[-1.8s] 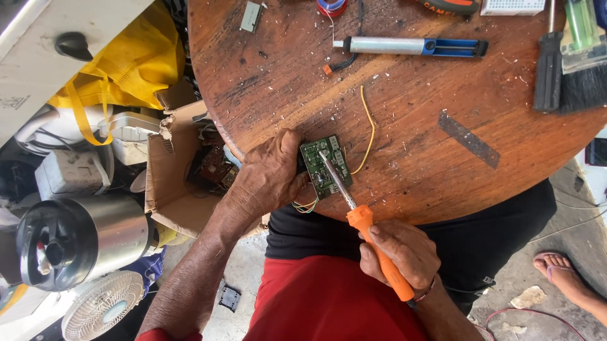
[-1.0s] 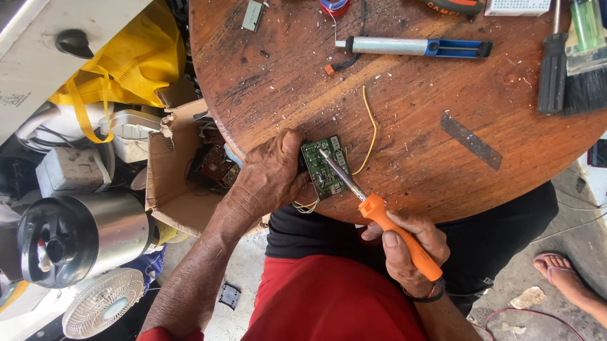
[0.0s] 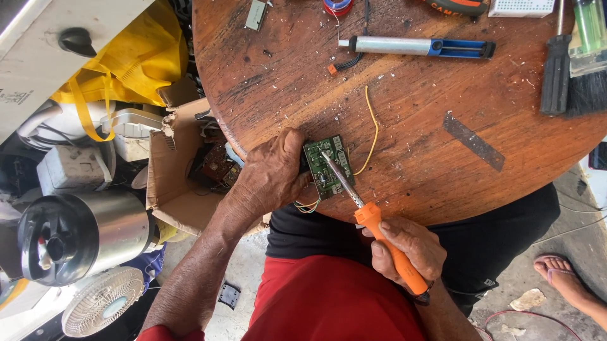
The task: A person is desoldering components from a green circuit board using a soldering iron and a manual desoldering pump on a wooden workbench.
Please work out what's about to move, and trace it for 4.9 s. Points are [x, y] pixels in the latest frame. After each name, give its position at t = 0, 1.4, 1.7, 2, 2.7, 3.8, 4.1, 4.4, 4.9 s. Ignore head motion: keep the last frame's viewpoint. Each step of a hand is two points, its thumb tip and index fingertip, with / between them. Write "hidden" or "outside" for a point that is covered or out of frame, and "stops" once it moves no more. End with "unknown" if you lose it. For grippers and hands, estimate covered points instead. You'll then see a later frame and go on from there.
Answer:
green circuit board with heatsink and yellow wire: [329, 167] [328, 158] [319, 158] [319, 153] [350, 235] [357, 230] [330, 199] [344, 218] [352, 247]
orange-handled soldering iron: [370, 218] [397, 227] [382, 243] [393, 236] [400, 183] [432, 250] [440, 275] [435, 258] [425, 218]
left hand: [308, 175]/[296, 150] [304, 172]/[300, 129] [319, 189]/[295, 155] [314, 187]/[299, 149] [350, 259]/[352, 221] [345, 267]/[335, 213] [295, 222]/[310, 165] [347, 234]/[327, 173] [359, 255]/[353, 193]
right hand: [375, 243]/[381, 227] [400, 256]/[410, 241] [379, 277]/[397, 254] [386, 259]/[397, 258] [351, 247]/[388, 207] [371, 305]/[425, 289] [399, 330]/[434, 297] [396, 302]/[428, 283] [376, 250]/[413, 251]

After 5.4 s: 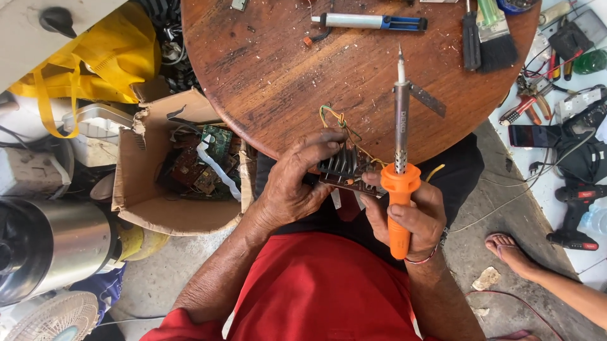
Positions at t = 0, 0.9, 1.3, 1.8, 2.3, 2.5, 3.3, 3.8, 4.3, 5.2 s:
green circuit board with heatsink and yellow wire: [347, 177] [357, 176] [353, 172] [325, 141] [319, 141] [321, 140] [316, 142] stops
orange-handled soldering iron: [400, 176] [429, 139] [417, 140] [381, 203] [380, 193] [374, 190] [370, 188] [372, 184] [382, 179] [379, 180]
left hand: [345, 177]/[340, 145] [359, 200]/[333, 132] [355, 182]/[336, 130] [328, 144]/[316, 110] [319, 139]/[315, 111] [326, 137]/[317, 112] [319, 135]/[321, 122] [320, 135]/[323, 123] [319, 137]/[321, 123] [318, 141]/[318, 121]
right hand: [370, 199]/[395, 205] [391, 169]/[430, 162] [383, 168]/[420, 161] [384, 235]/[394, 214] [385, 216]/[393, 202] [374, 211]/[384, 198] [374, 209]/[383, 196] [378, 205]/[383, 189] [393, 196]/[395, 184] [392, 195]/[392, 183]

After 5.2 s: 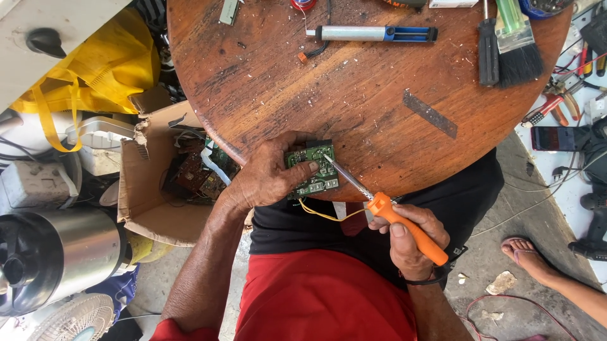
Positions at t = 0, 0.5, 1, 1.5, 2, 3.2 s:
orange-handled soldering iron: [381, 206] [405, 189] [408, 190] [411, 187] stops
left hand: [314, 166]/[315, 142] [320, 177]/[327, 141] [309, 179]/[328, 142] [308, 178]/[331, 142] stops
right hand: [394, 223]/[395, 209] [430, 200]/[422, 185] [429, 203]/[422, 187] [433, 199]/[427, 184] [433, 193]/[428, 179] [431, 195]/[426, 178]

